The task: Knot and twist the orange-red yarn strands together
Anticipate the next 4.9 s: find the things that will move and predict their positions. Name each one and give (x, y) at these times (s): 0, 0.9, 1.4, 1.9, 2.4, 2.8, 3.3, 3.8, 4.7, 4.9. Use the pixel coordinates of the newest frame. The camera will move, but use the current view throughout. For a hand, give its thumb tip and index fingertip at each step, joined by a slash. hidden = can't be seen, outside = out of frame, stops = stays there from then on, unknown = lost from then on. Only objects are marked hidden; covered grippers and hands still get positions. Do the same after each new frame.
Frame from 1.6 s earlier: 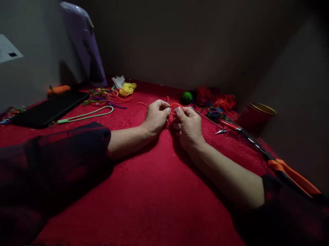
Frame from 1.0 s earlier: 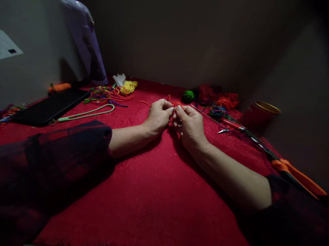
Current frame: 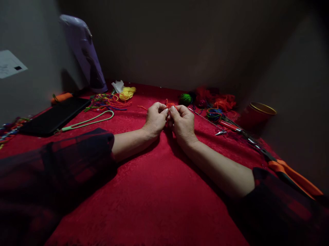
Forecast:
orange-red yarn strands: (169, 109) (169, 113) (166, 113) (166, 112) (166, 112) (168, 120) (166, 118) (168, 120) (169, 115) (168, 122)
left hand: (169, 109)/(167, 110) (167, 113)/(166, 113) (165, 116)/(163, 117) (164, 117)/(162, 117) (165, 115)/(162, 117) (163, 114)/(163, 117) (167, 117)/(165, 120) (166, 118)/(164, 121) (157, 110)/(158, 113) (159, 111)/(160, 114)
right hand: (172, 105)/(171, 113) (173, 106)/(172, 112) (177, 106)/(174, 115) (180, 105)/(180, 118) (175, 107)/(176, 116) (186, 113)/(187, 101) (175, 116)/(169, 108) (178, 108)/(177, 108) (203, 108)/(202, 105) (193, 105)/(194, 100)

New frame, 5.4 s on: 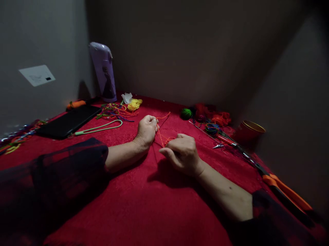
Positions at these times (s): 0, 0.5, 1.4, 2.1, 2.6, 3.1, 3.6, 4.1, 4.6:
orange-red yarn strands: (162, 135) (169, 135) (167, 139) stops
left hand: (156, 120)/(157, 122) (163, 123)/(164, 126) (169, 125)/(168, 129) (168, 131)/(168, 123) (165, 131)/(166, 123) (166, 125)/(166, 130) (163, 129)/(164, 130) (169, 129)/(166, 132) (168, 134)/(168, 136)
right hand: (158, 149)/(170, 156) (188, 124)/(177, 126) (183, 125)/(175, 125) (177, 122)/(168, 127) (168, 126)/(167, 134) (167, 128)/(167, 130) (167, 129)/(167, 131) (166, 129)/(167, 132) (168, 127)/(170, 133)

